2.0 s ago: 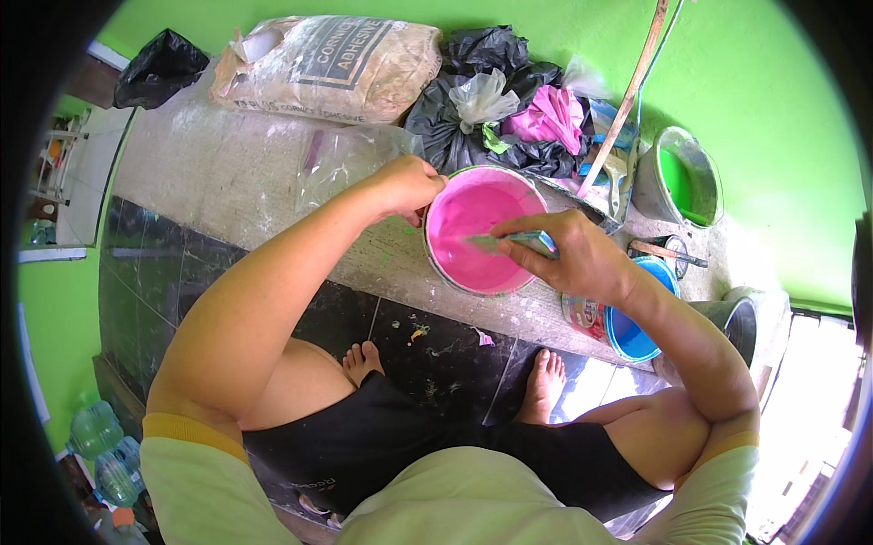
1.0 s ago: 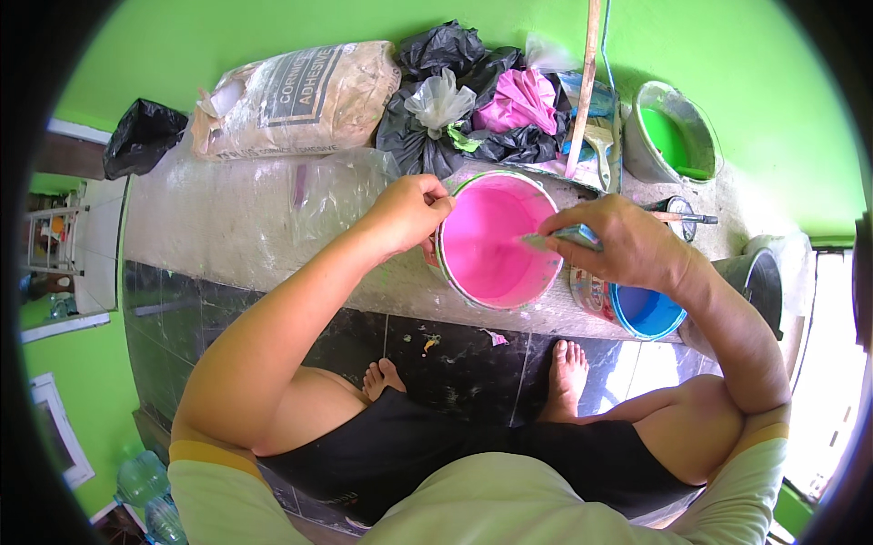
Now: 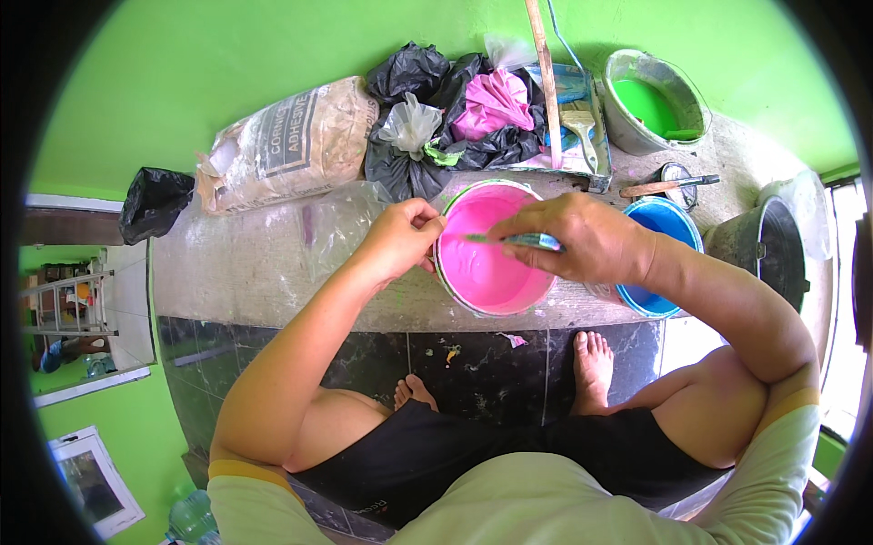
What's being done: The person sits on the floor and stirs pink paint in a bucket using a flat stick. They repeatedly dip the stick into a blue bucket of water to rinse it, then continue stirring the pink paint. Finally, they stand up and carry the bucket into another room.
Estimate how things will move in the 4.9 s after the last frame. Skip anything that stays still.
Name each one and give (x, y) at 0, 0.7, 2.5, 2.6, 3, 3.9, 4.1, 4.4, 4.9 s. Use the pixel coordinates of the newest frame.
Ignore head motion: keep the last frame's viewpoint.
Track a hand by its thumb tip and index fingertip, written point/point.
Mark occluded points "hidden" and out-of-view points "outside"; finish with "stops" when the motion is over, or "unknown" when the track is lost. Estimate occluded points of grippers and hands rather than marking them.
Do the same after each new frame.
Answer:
flat paint-stained stirring stick: (494, 238) (496, 236) (499, 272) (492, 264) (496, 220) (517, 226) (500, 262) (478, 229) (493, 262)
left hand: (447, 220)/(443, 227) (442, 219)/(439, 228) (452, 211)/(448, 220) (456, 206)/(450, 216) (455, 204)/(452, 216) (454, 204)/(447, 221) (452, 200)/(442, 221) (445, 199)/(437, 228) (443, 196)/(434, 226)
right hand: (516, 257)/(500, 236) (517, 254)/(504, 234) (521, 273)/(506, 258) (522, 266)/(508, 252) (520, 223)/(514, 210) (520, 229)/(526, 215) (511, 260)/(508, 246) (498, 239)/(486, 221) (500, 258)/(499, 244)

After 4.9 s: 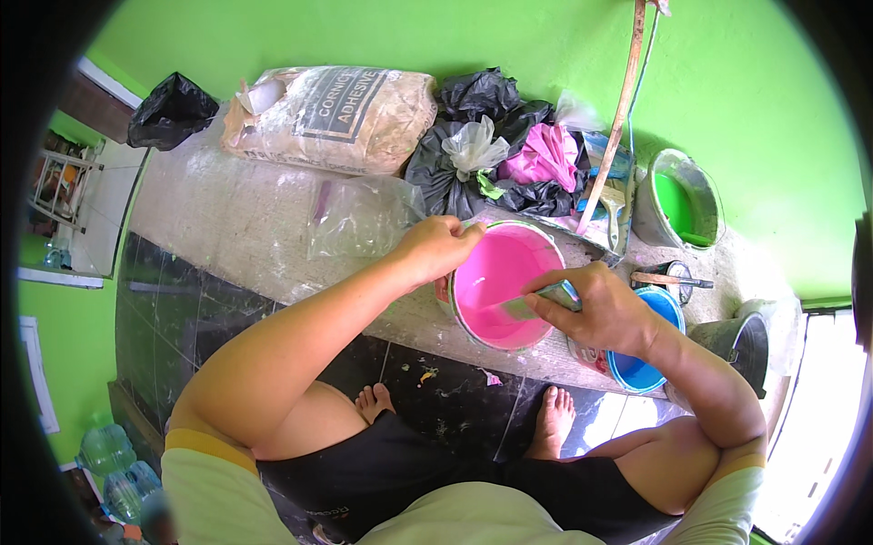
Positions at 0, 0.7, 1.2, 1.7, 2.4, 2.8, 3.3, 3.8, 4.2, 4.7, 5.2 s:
flat paint-stained stirring stick: (522, 305) (506, 273) (540, 283) (494, 302) (492, 283) (541, 279) (609, 255) (585, 273) (520, 308) (546, 286) (530, 244)
white bucket of pink paint: (507, 285) (500, 283) (494, 277) (490, 274) (487, 274) (489, 274) (486, 276) (481, 279) (506, 284) (505, 285) (498, 279)
left hand: (484, 226)/(461, 250) (477, 219)/(457, 249) (470, 217)/(449, 247) (465, 214)/(444, 243) (459, 212)/(442, 242) (464, 210)/(447, 242) (454, 193)/(453, 245) (452, 196)/(450, 247) (484, 200)/(471, 256) (483, 202)/(474, 252) (473, 198)/(464, 245)
right hand: (533, 304)/(531, 290) (522, 296)/(516, 274) (546, 283)/(551, 271) (515, 312)/(505, 295) (514, 298)/(506, 278) (562, 282)/(558, 268) (724, 245)/(708, 226) (665, 275)/(659, 251) (544, 325)/(532, 303) (559, 292)/(557, 277) (559, 230)/(555, 225)

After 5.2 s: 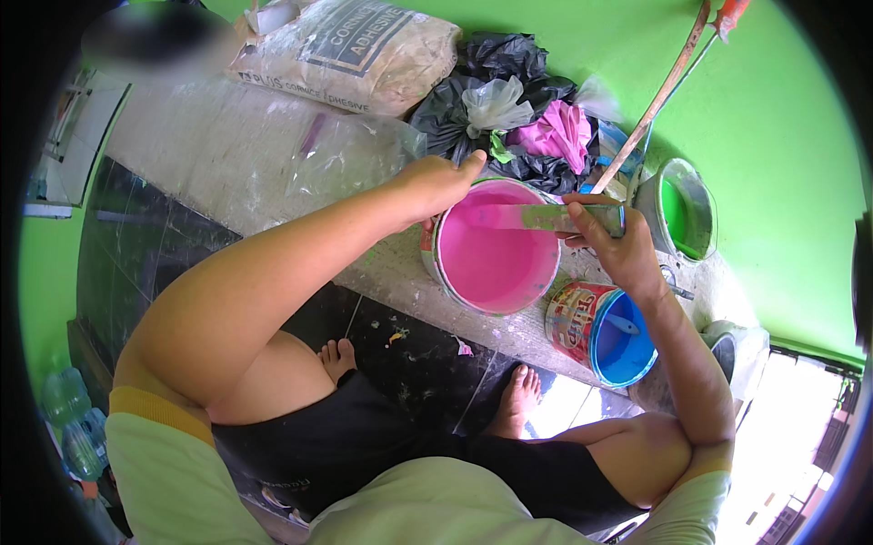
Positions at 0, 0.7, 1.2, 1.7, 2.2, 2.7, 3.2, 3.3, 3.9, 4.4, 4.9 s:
blue bucket with printed label: (611, 335) (611, 335) (604, 328) (598, 331) (619, 331) (610, 328) (596, 324) (595, 324) (593, 317) (599, 315) (608, 328)
left hand: (483, 157)/(461, 204) (466, 153)/(433, 182) (528, 386)/(507, 380) (564, 360)/(552, 346) (563, 352)/(541, 322) (536, 338)/(528, 311) (522, 337)/(529, 315) (523, 335)/(530, 316) (521, 326)/(533, 309) (529, 332)/(527, 309) (573, 365)/(549, 322)
right hand: (572, 209)/(565, 203) (654, 240)/(647, 231) (641, 316)/(649, 301) (640, 325)/(647, 305) (678, 326)/(677, 286) (685, 312)/(672, 249) (672, 304)/(656, 248) (670, 303)/(653, 249) (665, 288)/(646, 241) (667, 298)/(654, 245) (651, 325)/(657, 279)

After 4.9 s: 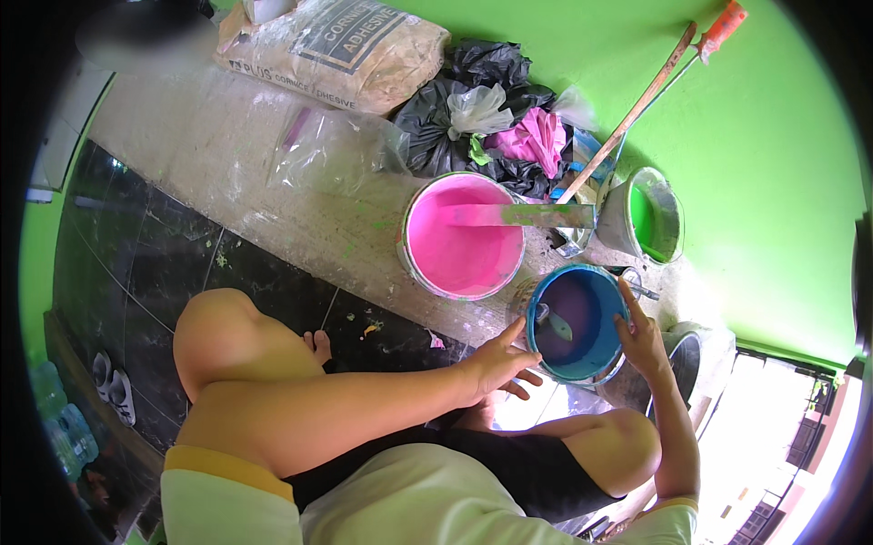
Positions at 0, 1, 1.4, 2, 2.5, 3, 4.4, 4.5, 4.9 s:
flat paint-stained stirring stick: (516, 215) (511, 209) (485, 210) (492, 221) (470, 244) (509, 228) (498, 232) (496, 223) (514, 246)
left hand: (543, 356)/(519, 317) (448, 174)/(420, 183) (419, 200)/(408, 197) (414, 196)/(410, 205) (416, 197)/(412, 206) stops
right hand: (617, 321)/(624, 278) (541, 204)/(537, 200) (498, 218)/(497, 200) (506, 232)/(507, 213) (492, 258)/(490, 240) (525, 232)/(525, 217) (520, 241)/(520, 223) (519, 237)/(518, 218) (529, 237)/(529, 225)

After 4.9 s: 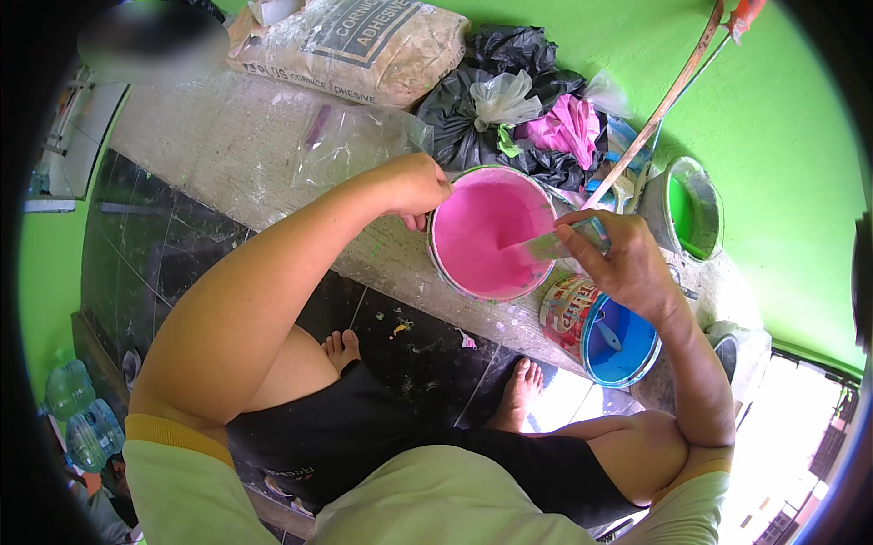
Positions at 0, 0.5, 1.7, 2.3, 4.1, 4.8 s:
flat paint-stained stirring stick: (548, 245) (552, 225) (525, 261) (511, 258) (656, 238) (518, 243)
right hand: (563, 236)/(563, 223) (563, 224)/(566, 206) (538, 259)/(541, 242) (529, 259)/(526, 242) (781, 254)/(760, 226) (537, 255)/(540, 233)

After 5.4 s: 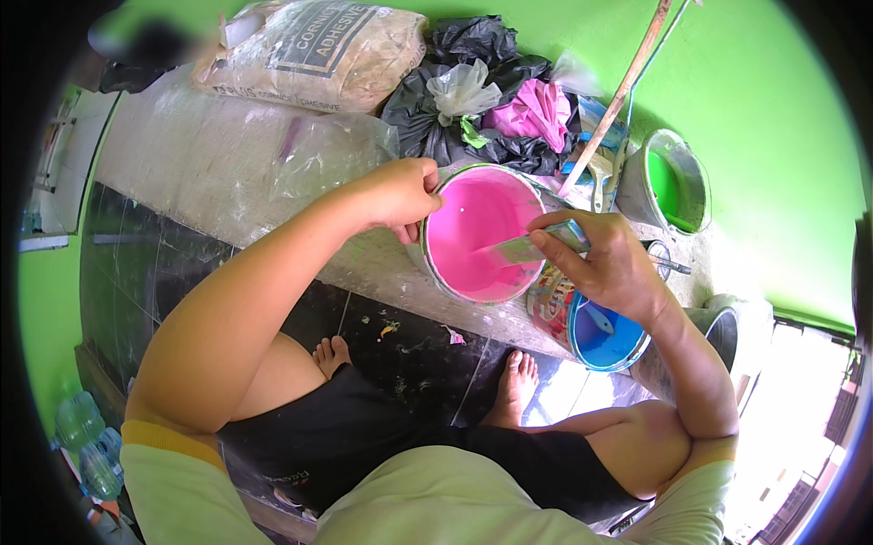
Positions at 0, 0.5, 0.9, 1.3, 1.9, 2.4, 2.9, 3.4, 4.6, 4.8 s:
flat paint-stained stirring stick: (524, 247) (537, 210) (527, 202) (521, 207) stops
blue bucket with printed label: (597, 320) (597, 320) (597, 320) (598, 314) (589, 329) (600, 322) (578, 304) (564, 301) (571, 300) (588, 304)
white bucket of pink paint: (484, 233) (484, 234) (465, 225) stops
left hand: (443, 203)/(430, 197) (444, 197)/(427, 199) (424, 186)/(404, 190) (422, 186)/(404, 197) (479, 241)/(449, 254) (538, 345)/(538, 317) (518, 320)/(533, 317) (508, 316)/(524, 321) (516, 324)/(524, 319) (542, 343)/(528, 303)
right hand: (539, 242)/(539, 224) (567, 188)/(563, 190) (587, 165)/(580, 171) (627, 288)/(639, 268) (633, 308)/(636, 302) (669, 305)/(668, 316) (668, 282)/(667, 296) (653, 266)/(667, 289) (649, 275)/(657, 290) (655, 291)/(648, 290)

